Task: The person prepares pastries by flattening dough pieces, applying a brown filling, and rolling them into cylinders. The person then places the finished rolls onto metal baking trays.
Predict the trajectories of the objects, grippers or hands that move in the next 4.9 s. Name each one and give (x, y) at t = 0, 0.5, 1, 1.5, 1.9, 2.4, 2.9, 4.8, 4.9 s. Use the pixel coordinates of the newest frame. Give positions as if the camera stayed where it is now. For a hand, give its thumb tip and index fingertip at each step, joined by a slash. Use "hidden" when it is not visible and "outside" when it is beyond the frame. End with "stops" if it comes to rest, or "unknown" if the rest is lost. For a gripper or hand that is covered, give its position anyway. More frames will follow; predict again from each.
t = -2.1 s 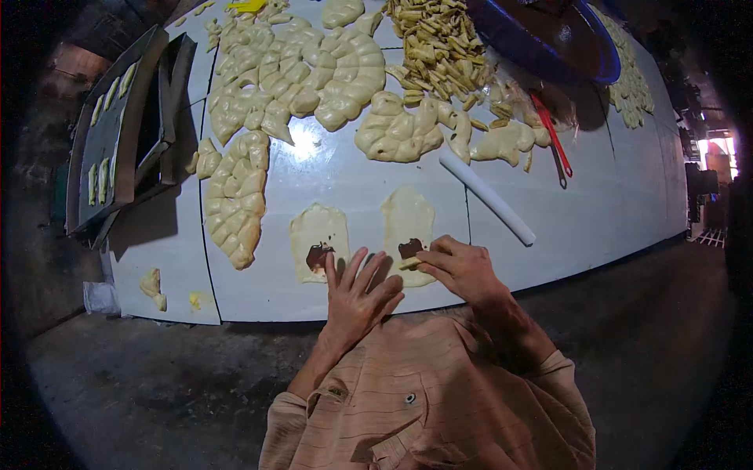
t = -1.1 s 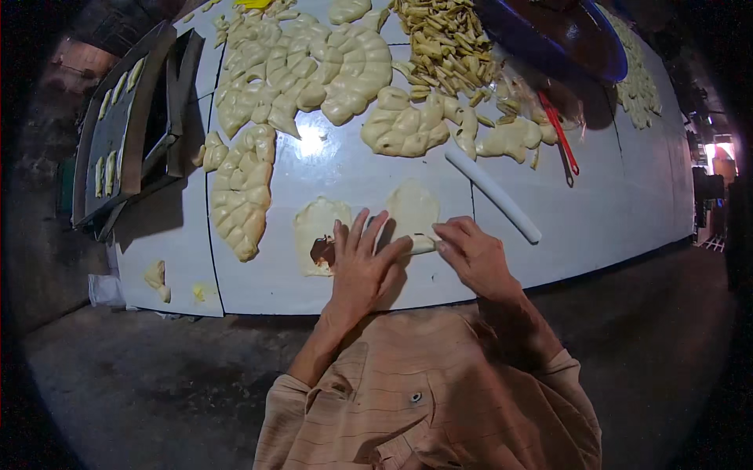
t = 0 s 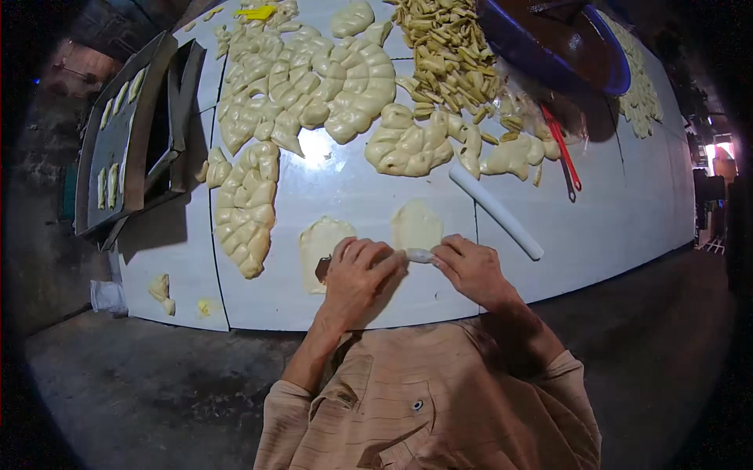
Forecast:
chocolate-filled dough sheet: (416, 235) (417, 235) (419, 236) (416, 233) (416, 228) (415, 220) (416, 209) (440, 239) (440, 239)
left hand: (398, 270)/(401, 256) (408, 263)/(407, 248) (411, 259)/(403, 220) (406, 266)/(409, 235) (400, 248)/(403, 229) (400, 245)/(410, 228) (396, 222)/(400, 198) (315, 292)/(304, 280) (313, 294)/(303, 282)
right hand: (436, 262)/(434, 252) (427, 262)/(429, 249) (431, 251)/(434, 217) (436, 257)/(432, 241) (440, 240)/(437, 220) (440, 237)/(430, 219) (435, 221)/(431, 197) (465, 50)/(471, 42) (462, 50)/(469, 42)

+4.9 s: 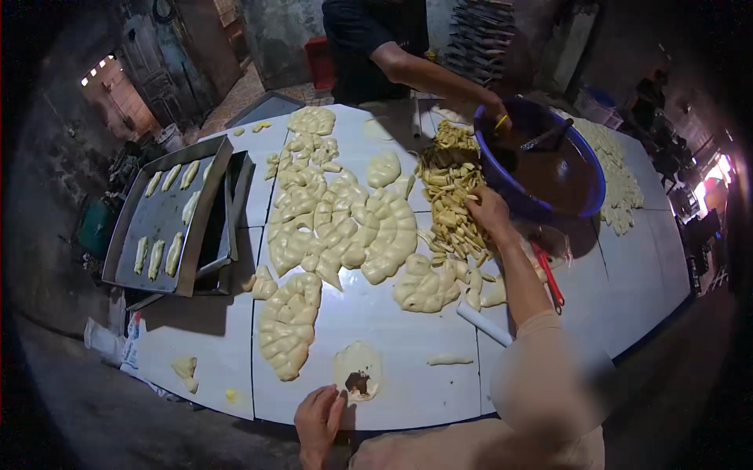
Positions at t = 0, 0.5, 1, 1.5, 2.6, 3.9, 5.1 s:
chocolate-filled dough sheet: (358, 371) (358, 371) (358, 371) (358, 371) (356, 370) (356, 359) (361, 356)
left hand: (340, 399)/(332, 389) (320, 405)/(313, 395) (338, 403)/(330, 386) (348, 401)/(344, 391) (347, 392)/(343, 386) (351, 379)/(353, 365) (357, 375)/(352, 347)
right hand: (469, 197)/(474, 188) (474, 202)/(481, 195) (426, 293)/(429, 278) (375, 388)/(373, 373) (385, 390)/(386, 385) (377, 378)/(374, 361) (381, 366)/(384, 348)

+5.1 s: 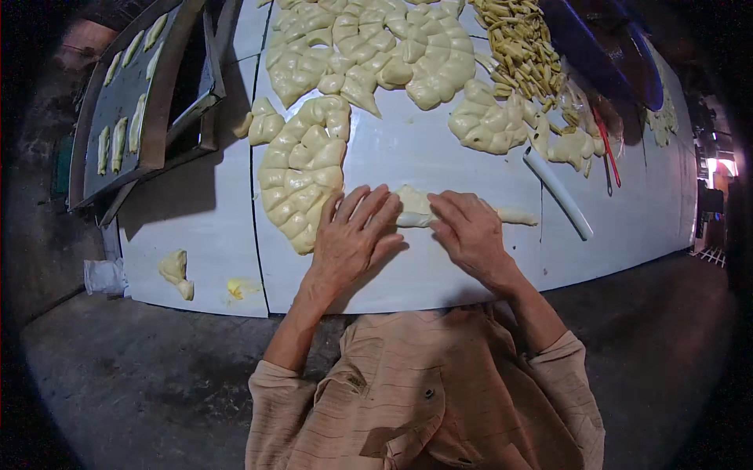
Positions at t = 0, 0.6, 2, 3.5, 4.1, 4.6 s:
chocolate-filled dough sheet: (515, 216) (515, 216) (515, 216) (516, 212) (435, 207) (80, 179)
chocolate-filled dough sheet: (412, 209) (408, 205) (402, 189) (516, 200) (431, 198) (71, 176)
left hand: (397, 237)/(391, 197) (380, 222)/(389, 202) (382, 198)/(382, 177) (494, 219)/(499, 192) (412, 223)/(406, 196) (99, 184)/(90, 172)
right hand: (430, 223)/(433, 198) (428, 221)/(431, 201) (418, 198)/(414, 177) (518, 225)/(520, 196) (464, 204)/(458, 181) (110, 135)/(106, 130)

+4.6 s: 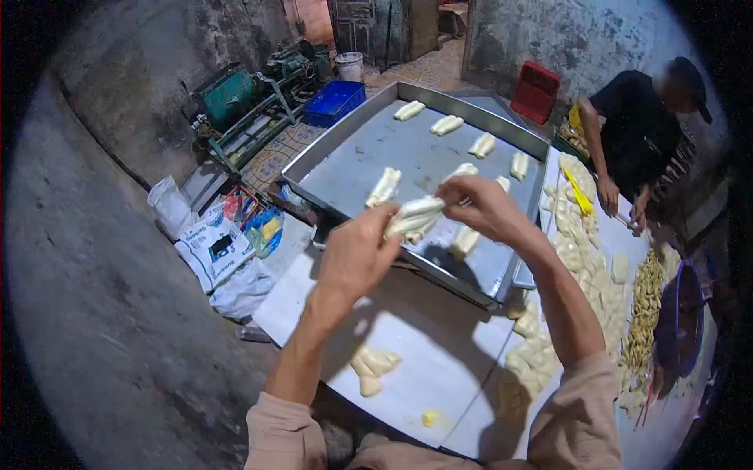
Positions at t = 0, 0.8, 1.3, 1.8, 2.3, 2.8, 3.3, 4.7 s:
chocolate-filled dough sheet: (414, 222) (344, 171) (335, 174) stops
chocolate-filled dough sheet: (415, 209) (339, 167) (331, 169) stops
left hand: (396, 237)/(388, 208) (342, 186)/(329, 174) (398, 197)/(375, 184) (404, 182)/(374, 177) (398, 186)/(380, 168) (350, 207)/(336, 171) (291, 330)/(279, 308) (354, 361)/(359, 337)
right hand: (443, 212)/(434, 197) (349, 153)/(355, 148) (397, 174)/(411, 175) (421, 162)/(430, 158) (485, 207)/(484, 203) (507, 382)/(512, 366) (490, 447)/(507, 430) (386, 367)/(392, 355)

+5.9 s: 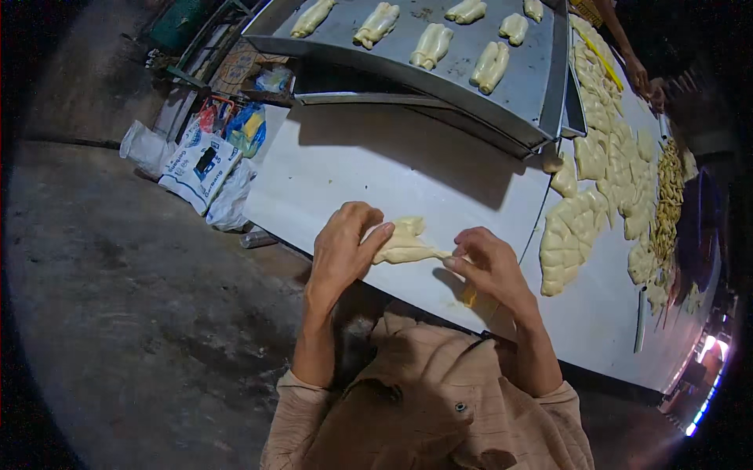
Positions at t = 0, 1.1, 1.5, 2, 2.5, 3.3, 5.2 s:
white rolling pin: (640, 320) (640, 320) (640, 320) (640, 320) (640, 320) (640, 320) (602, 279)
small lump of dough: (402, 242) (415, 239) (415, 236) (427, 242) (404, 232) stops
small piece of dough: hidden hidden hidden (569, 255) (586, 313) (582, 311) (600, 304)
left hand: (389, 227)/(376, 219) (427, 240)/(410, 201) (422, 240)/(411, 201) (413, 227)/(410, 219) (480, 243)/(476, 204) (551, 336)/(572, 299) (593, 248)/(599, 219)
right hand: (454, 261)/(459, 255) (422, 226)/(423, 216) (430, 228)/(435, 224) (540, 272)/(537, 250) (586, 303)/(580, 299) (566, 334)/(577, 302) (604, 263)/(619, 241)

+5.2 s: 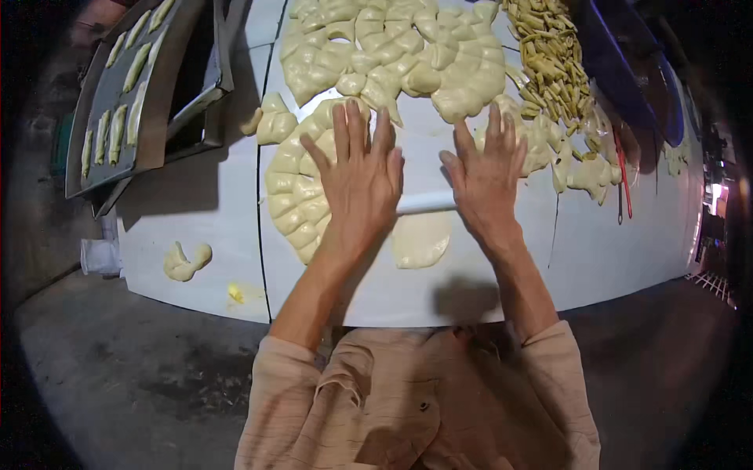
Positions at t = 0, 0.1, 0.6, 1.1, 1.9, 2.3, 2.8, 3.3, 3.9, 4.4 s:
white rolling pin: (425, 202) (420, 203) (436, 263) (430, 259) (482, 174) (499, 186) stops
left hand: (400, 164)/(386, 124) (414, 158)/(403, 111) (415, 254)/(400, 212) (412, 251)/(393, 212) (406, 219)/(401, 176) (432, 237)/(407, 179) (415, 311)/(406, 263) (315, 293)/(290, 266) (191, 263)/(159, 237) (190, 255)/(188, 249)
right hand: (442, 172)/(452, 131) (437, 207)/(443, 164) (447, 265)/(450, 231) (449, 259)/(452, 220) (484, 200)/(494, 172) (423, 240)/(435, 185) (428, 314)/(435, 269) (353, 265)/(350, 247) (191, 253)/(182, 235) (186, 256)/(195, 238)

